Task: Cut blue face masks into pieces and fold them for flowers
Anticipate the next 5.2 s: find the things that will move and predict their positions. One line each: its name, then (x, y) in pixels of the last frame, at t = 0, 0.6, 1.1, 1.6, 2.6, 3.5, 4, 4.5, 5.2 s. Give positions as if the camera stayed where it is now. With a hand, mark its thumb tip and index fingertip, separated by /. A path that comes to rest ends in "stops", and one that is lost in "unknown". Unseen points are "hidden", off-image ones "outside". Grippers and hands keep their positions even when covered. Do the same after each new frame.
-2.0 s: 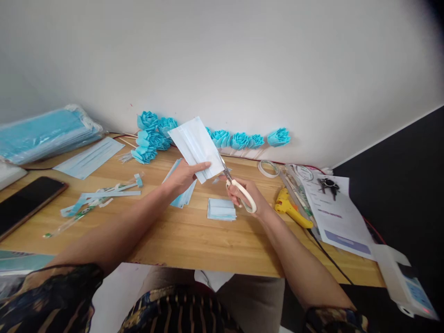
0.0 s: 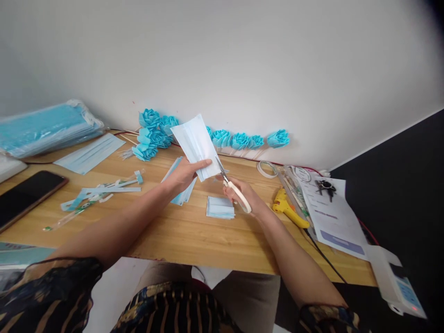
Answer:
light blue face mask: (196, 146) (203, 154) (204, 156) (205, 157) (204, 158) (203, 157) (202, 157) (209, 164) (209, 164)
left hand: (214, 161)/(211, 155) (217, 167)/(216, 162) (217, 166)/(215, 164) (220, 166)/(216, 164) (218, 164)/(215, 162) (214, 159)/(213, 159) (215, 161)/(212, 161) (220, 167)/(217, 168) (219, 167)/(217, 167)
right hand: (221, 187)/(215, 180) (222, 186)/(225, 190) stops

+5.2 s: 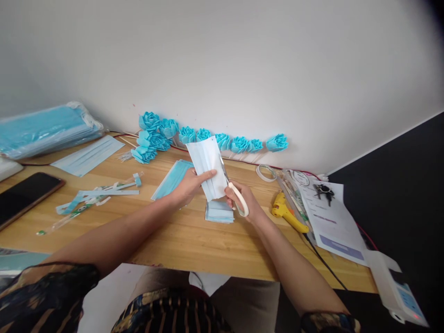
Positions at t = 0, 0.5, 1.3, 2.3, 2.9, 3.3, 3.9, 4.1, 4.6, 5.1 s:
light blue face mask: (208, 167) (208, 167) (208, 168) (210, 174) (212, 177) stops
left hand: (218, 171)/(216, 170) (219, 171)/(217, 169) (219, 171)/(216, 170) (218, 171)/(215, 171) (220, 173)/(218, 172) (218, 171)/(217, 172) (218, 172)/(217, 172) (218, 172)/(218, 172) (218, 171)/(217, 172) (213, 162)/(212, 165)

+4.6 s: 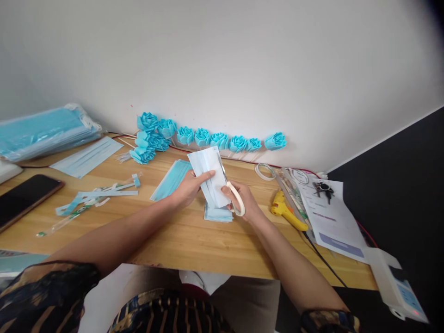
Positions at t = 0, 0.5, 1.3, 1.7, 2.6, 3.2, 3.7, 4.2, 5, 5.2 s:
light blue face mask: (211, 176) (209, 177) (208, 187) (212, 187) (212, 187) (210, 186) (201, 179) (202, 181) (214, 181) (210, 173)
white-handled scissors: (231, 189) (229, 190) (228, 191) (230, 190) (230, 190) (230, 189) (230, 190) (254, 177) (257, 176) (249, 180)
left hand: (216, 171)/(215, 172) (210, 162)/(210, 165) (217, 169)/(211, 173) (216, 170)/(213, 174) (216, 170)/(214, 175) (216, 170)/(214, 173) (209, 162)/(205, 164) (212, 166)/(207, 168) (210, 169)/(201, 174) (200, 155)/(206, 161)
right hand: (215, 188)/(224, 195) (215, 189)/(224, 196) (216, 191)/(223, 196) (219, 188)/(223, 194) (217, 189)/(223, 195) (216, 190)/(225, 195) (218, 192)/(215, 188) (240, 178)/(244, 168) (241, 174)/(246, 166) (237, 176)/(241, 168)

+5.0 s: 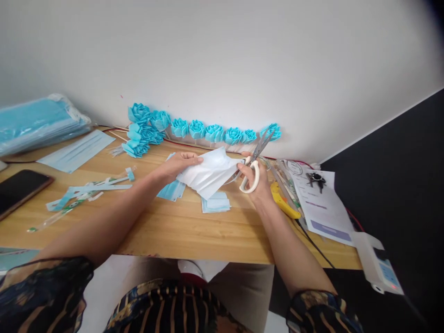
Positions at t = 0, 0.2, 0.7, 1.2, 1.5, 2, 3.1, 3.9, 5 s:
light blue face mask: (210, 172) (205, 165) (212, 165) (217, 167) (217, 167) (222, 160) (195, 155) (188, 141) (172, 145)
white-handled scissors: (252, 166) (244, 171) (246, 169) (253, 166) (252, 165) (255, 168) (235, 174) (239, 171) (226, 184)
left hand: (205, 160)/(196, 166) (195, 146)/(201, 153) (203, 163)/(205, 146) unknown
right hand: (237, 164)/(241, 157) (232, 167)/(236, 159) (239, 161)/(235, 161) (239, 164)/(243, 154) (238, 163)/(245, 154) (245, 160)/(248, 156) (224, 169)/(225, 162) (226, 165)/(230, 159) (216, 180)/(209, 176)

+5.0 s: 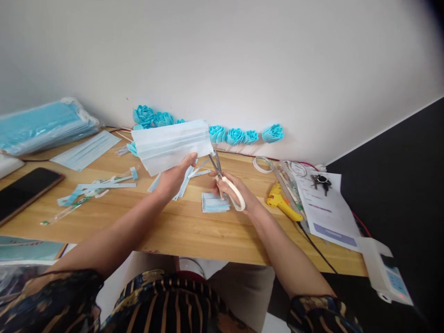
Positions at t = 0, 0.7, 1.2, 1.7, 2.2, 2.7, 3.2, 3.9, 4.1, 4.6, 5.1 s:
light blue face mask: (173, 145) (175, 147) (176, 148) (184, 153) (183, 154) (184, 155) (184, 156) (183, 155) (183, 155) (183, 153) (190, 157)
white-handled scissors: (225, 184) (240, 174) (225, 187) (229, 184) (229, 184) (229, 184) stops
left hand: (195, 153)/(191, 168) (198, 155)/(193, 170) (199, 156)/(194, 172) (205, 162)/(199, 177) (204, 162)/(198, 177) (205, 163)/(199, 178) (206, 163)/(200, 178) (205, 161)/(199, 177) (205, 162)/(199, 178) (203, 160)/(198, 177) (209, 165)/(201, 180)
right hand: (214, 180)/(209, 176) (235, 166)/(228, 162) (212, 185)/(208, 179) (220, 178)/(210, 175) (220, 179)/(211, 175) (220, 179)/(211, 176) (219, 177)/(212, 177) (218, 178)/(212, 176) (216, 178)/(212, 176) (219, 179)/(211, 176) (222, 175)/(219, 180)

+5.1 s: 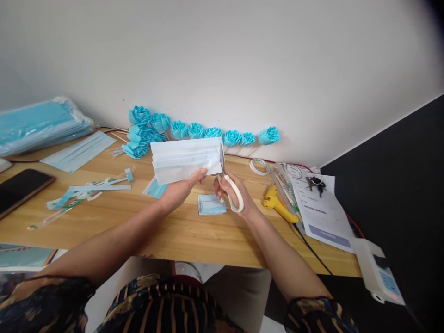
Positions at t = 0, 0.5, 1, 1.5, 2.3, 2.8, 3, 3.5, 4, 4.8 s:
light blue face mask: (187, 159) (188, 159) (189, 159) (189, 167) (189, 180) (186, 186) (186, 187) (186, 185) (184, 184) (186, 189)
white-handled scissors: (228, 183) (229, 184) (229, 183) (234, 180) (222, 187) (220, 189) stops
right hand: (219, 178)/(216, 182) (218, 177)/(218, 184) (218, 177)/(221, 187) (223, 174)/(226, 184) (206, 190)/(214, 189) (204, 193)/(209, 190) (204, 195)/(211, 192) stops

